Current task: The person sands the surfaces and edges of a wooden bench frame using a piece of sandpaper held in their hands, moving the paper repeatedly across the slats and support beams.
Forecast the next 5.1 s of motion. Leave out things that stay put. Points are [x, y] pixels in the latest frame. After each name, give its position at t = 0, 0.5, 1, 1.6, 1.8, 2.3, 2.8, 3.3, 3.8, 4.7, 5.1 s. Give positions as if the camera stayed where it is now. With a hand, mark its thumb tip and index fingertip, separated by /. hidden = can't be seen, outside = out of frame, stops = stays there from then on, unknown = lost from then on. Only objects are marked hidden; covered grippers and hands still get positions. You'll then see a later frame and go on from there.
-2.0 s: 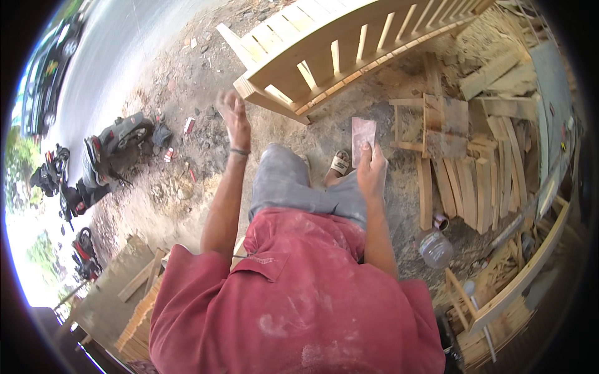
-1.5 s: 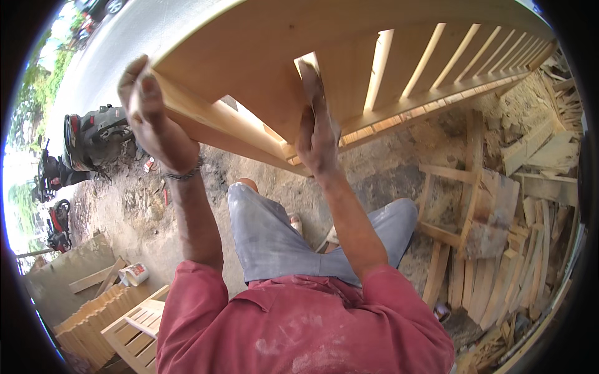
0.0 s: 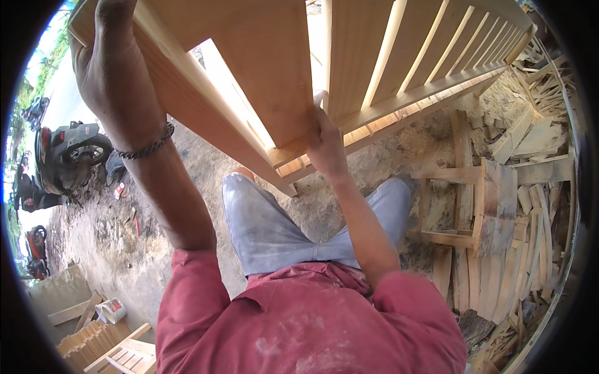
piece of sandpaper: [319, 101] [320, 24] [323, 98] [275, 38] [314, 100] [276, 36] [307, 90] [362, 200] [355, 194] [376, 168] [322, 138]
left hand: outside outside outside outside/[116, 3] outside/[103, 2] [94, 8]/[111, 8] unknown
right hand: [312, 111]/[303, 101] [300, 60]/[299, 37] [301, 104]/[311, 76] [269, 71]/[269, 34] [297, 110]/[302, 78] [267, 79]/[284, 25] [297, 115]/[309, 73] [373, 205]/[365, 197] [366, 196]/[358, 193] [372, 178]/[372, 161] [320, 158]/[316, 131]

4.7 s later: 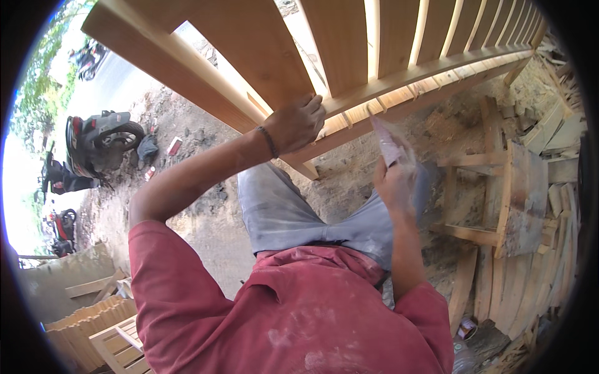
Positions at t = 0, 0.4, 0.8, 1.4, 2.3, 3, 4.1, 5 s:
piece of sandpaper: [388, 145] [333, 113] [344, 105] [343, 113] [336, 112] [338, 101] [341, 102] [340, 112]
left hand: [313, 128]/[315, 120] [189, 88]/[140, 82] [204, 69]/[211, 51] [210, 70]/[202, 56] [207, 71]/[200, 56] [201, 67]/[203, 50] [201, 68]/[203, 55] [206, 68]/[210, 53]
right hand: [384, 155]/[384, 137] [332, 134]/[326, 106] [340, 120]/[335, 106] [334, 133]/[331, 104] [329, 112]/[329, 89] [330, 106]/[334, 84] [329, 108]/[340, 110] [335, 119]/[337, 102]

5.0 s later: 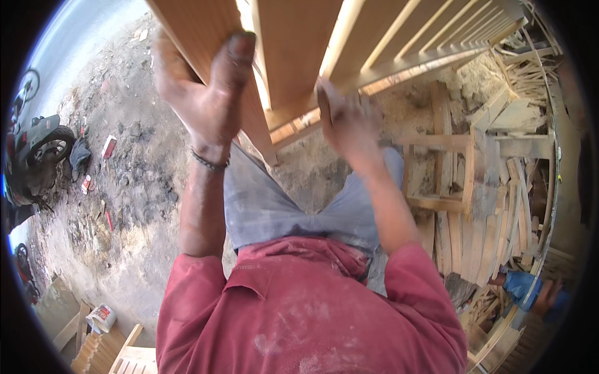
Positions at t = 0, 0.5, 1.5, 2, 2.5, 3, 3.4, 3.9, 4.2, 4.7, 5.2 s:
piece of sandpaper: [329, 98] [394, 10] [365, 31] [372, 12] [377, 14] [344, 91] [341, 82] [370, 19] [355, 12] [356, 49] [354, 13]
left hand: [242, 27]/[216, 10] [273, 40]/[209, 2] [265, 45]/[220, 7] [263, 43]/[214, 5] [265, 42]/[215, 4] [267, 43]/[224, 6] [256, 37]/[222, 6] [231, 40]/[204, 14] [241, 44]/[197, 11] [252, 43]/[210, 12] [242, 50]/[195, 11]
right hand: [326, 106]/[325, 87] [398, 31]/[378, 7] [384, 36]/[362, 4] [404, 13]/outside [406, 24]/outside [361, 93]/[340, 79] [353, 73]/[341, 66] [360, 11]/outside [359, 40]/[334, 4] [370, 32]/outside [352, 4]/outside

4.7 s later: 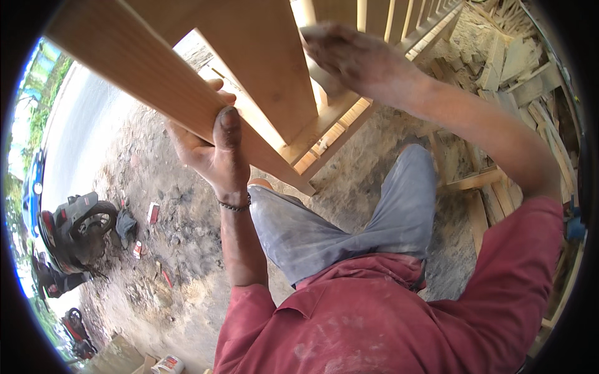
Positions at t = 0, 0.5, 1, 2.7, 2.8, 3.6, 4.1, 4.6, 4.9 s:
piece of sandpaper: [328, 67] [309, 37] [311, 40] [330, 96] [326, 100] [365, 112] [336, 119] [334, 127] [347, 117]
left hand: [230, 105]/[194, 88] [226, 113]/[182, 91] [227, 110]/[181, 89] [237, 108]/[193, 81] [234, 109]/[190, 83] [217, 120]/[188, 90] [206, 125]/[199, 93] [199, 128]/[193, 94] [205, 127]/[194, 93]
right hand: [333, 46]/[302, 19] [304, 30]/[287, 5] [342, 15]/outside [339, 67]/[330, 57] [334, 81]/[328, 71] [369, 133]/[361, 116] [328, 134]/[322, 108] [332, 129]/[322, 105] [345, 127]/[331, 101]

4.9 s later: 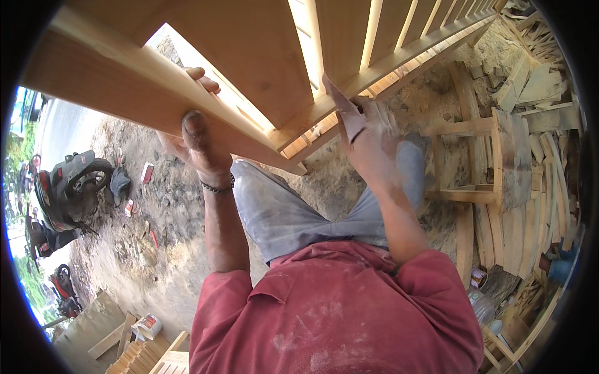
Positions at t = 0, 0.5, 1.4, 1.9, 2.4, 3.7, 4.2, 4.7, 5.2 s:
piece of sandpaper: [347, 110] [329, 102] [334, 99] [330, 99] [325, 94] [326, 100] [324, 93] [350, 132] [237, 126]
left hand: [185, 118]/[185, 73] [187, 114]/[184, 74] [187, 107]/[183, 73] [190, 107]/[181, 72] [184, 110]/[184, 69] [175, 103]/[175, 71] [172, 101]/[172, 68] [160, 110]/[164, 72] [87, 112]/[111, 45]
right hand: [344, 120]/[333, 92] [319, 112]/[316, 92] [318, 119]/[317, 91] [321, 115]/[329, 105] [330, 112]/[328, 107] [332, 119]/[327, 107] [335, 116]/[325, 105] [356, 149]/[362, 134] [241, 157]/[237, 104]

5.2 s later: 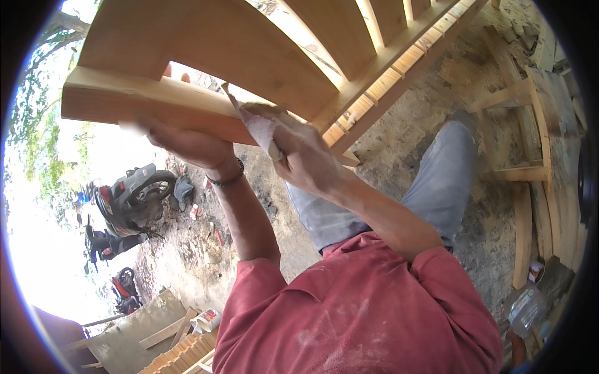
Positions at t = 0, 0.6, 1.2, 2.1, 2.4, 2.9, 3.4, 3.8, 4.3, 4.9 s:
piece of sandpaper: [258, 125] [283, 127] [283, 131] [213, 122] [208, 123] [261, 125] [253, 132] [208, 113] [70, 119] [151, 110]
left hand: [133, 134]/[143, 84] [139, 133]/[138, 95] [134, 139]/[138, 86] [132, 141]/[143, 84] [133, 140]/[139, 84] [135, 138]/[142, 89] [147, 140]/[159, 101] [171, 134]/[174, 96] [182, 138]/[180, 105] [184, 134]/[178, 108]
right hand: [269, 151]/[252, 107] [255, 149]/[249, 110] [266, 142]/[252, 114] [218, 164]/[206, 131] [207, 156]/[206, 104] [241, 153]/[232, 100] [225, 152]/[208, 108] [176, 142]/[152, 81] [88, 162]/[51, 90] [143, 161]/[101, 76]

